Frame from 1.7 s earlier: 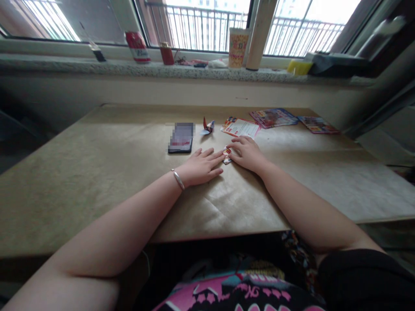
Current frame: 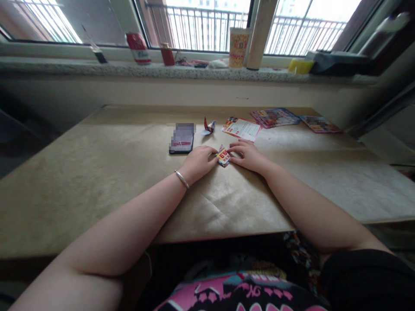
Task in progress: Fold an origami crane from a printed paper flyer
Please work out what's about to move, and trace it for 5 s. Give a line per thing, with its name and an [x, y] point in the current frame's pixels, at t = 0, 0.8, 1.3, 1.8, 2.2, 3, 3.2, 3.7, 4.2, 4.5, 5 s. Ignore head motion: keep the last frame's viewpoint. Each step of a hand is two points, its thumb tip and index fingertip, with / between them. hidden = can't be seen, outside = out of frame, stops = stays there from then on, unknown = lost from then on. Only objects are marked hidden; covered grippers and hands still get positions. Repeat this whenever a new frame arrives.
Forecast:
left hand: [219, 158]/[218, 155] [219, 158]/[219, 156] [218, 158]/[219, 158] [218, 160]/[221, 163] [216, 162]/[218, 164] [217, 163]/[220, 162] [217, 164]/[220, 163] [220, 168]/[222, 161] [220, 165]/[225, 159] [221, 165]/[224, 156] [223, 166]/[222, 152]
right hand: [228, 159]/[226, 153] [228, 158]/[229, 158] [230, 158]/[228, 159] [231, 160]/[226, 162] [233, 160]/[227, 163] [233, 158]/[228, 162] [233, 157]/[228, 160] [227, 167]/[223, 155] [228, 165]/[225, 152] [229, 166]/[225, 153] [223, 167]/[223, 155]

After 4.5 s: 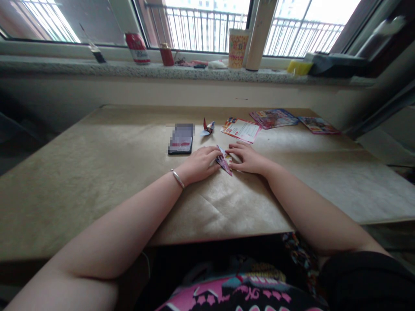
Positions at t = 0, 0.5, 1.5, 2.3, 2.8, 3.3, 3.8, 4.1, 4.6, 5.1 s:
left hand: [220, 166]/[223, 156] [222, 167]/[222, 153] [220, 166]/[217, 155] [213, 155]/[217, 155] [211, 161]/[220, 165] [218, 163]/[221, 164] [216, 161]/[220, 160] [218, 161]/[218, 158] [220, 160]/[218, 155] [218, 159]/[216, 153]
right hand: [229, 166]/[225, 153] [222, 168]/[222, 156] [225, 166]/[223, 163] [231, 157]/[229, 158] [228, 167]/[226, 164] [230, 161]/[226, 163] [227, 163]/[227, 164] [226, 162]/[226, 163] [224, 159]/[224, 159] [223, 160]/[224, 153]

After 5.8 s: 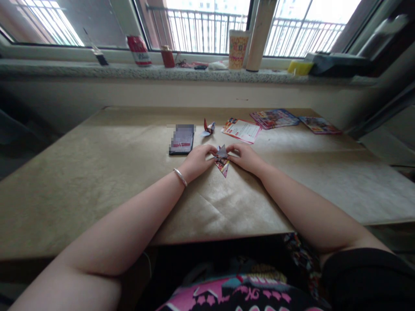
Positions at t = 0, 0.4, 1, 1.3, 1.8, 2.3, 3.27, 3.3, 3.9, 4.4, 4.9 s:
left hand: [217, 159]/[218, 155] [215, 159]/[217, 158] [216, 158]/[220, 158] [216, 159]/[221, 160] [216, 160]/[221, 161] [217, 161]/[221, 163] [216, 162]/[220, 163] [216, 163]/[220, 163] [216, 162]/[217, 164] [219, 168]/[223, 161] [222, 173]/[224, 158]
right hand: [226, 157]/[224, 154] [228, 158]/[224, 156] [229, 157]/[224, 159] [230, 158]/[224, 160] [229, 158]/[224, 160] [228, 160]/[224, 162] [233, 158]/[224, 159] [233, 158]/[224, 159] [235, 158]/[226, 159] [229, 163]/[226, 156] [232, 158]/[226, 151]

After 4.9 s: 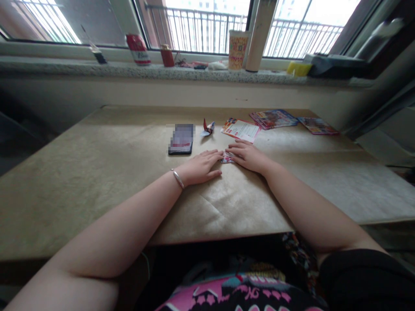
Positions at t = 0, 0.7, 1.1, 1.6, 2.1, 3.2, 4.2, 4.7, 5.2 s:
left hand: [221, 173]/[224, 158] [223, 175]/[225, 156] [223, 174]/[227, 158] [224, 174]/[228, 158] [225, 176]/[227, 158] [223, 177]/[227, 157] [221, 167]/[224, 160] [220, 166]/[223, 161] [220, 163]/[221, 160]
right hand: [231, 158]/[225, 151] [231, 155]/[226, 154] [230, 154]/[224, 152] [230, 154]/[224, 150] [236, 155]/[228, 147] [232, 158]/[230, 157] [230, 160]/[226, 158] stops

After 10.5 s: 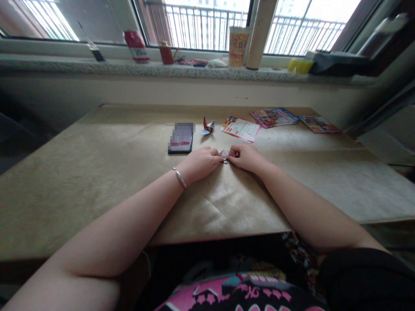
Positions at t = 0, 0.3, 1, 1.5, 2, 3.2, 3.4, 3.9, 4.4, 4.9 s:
left hand: [220, 162]/[223, 161] [221, 163]/[223, 162] [220, 163]/[223, 162] [219, 163]/[223, 161] [220, 163]/[225, 162] [219, 163]/[221, 165] [218, 163]/[220, 165] [218, 162]/[218, 166] [218, 164]/[216, 166] [220, 168]/[225, 159]

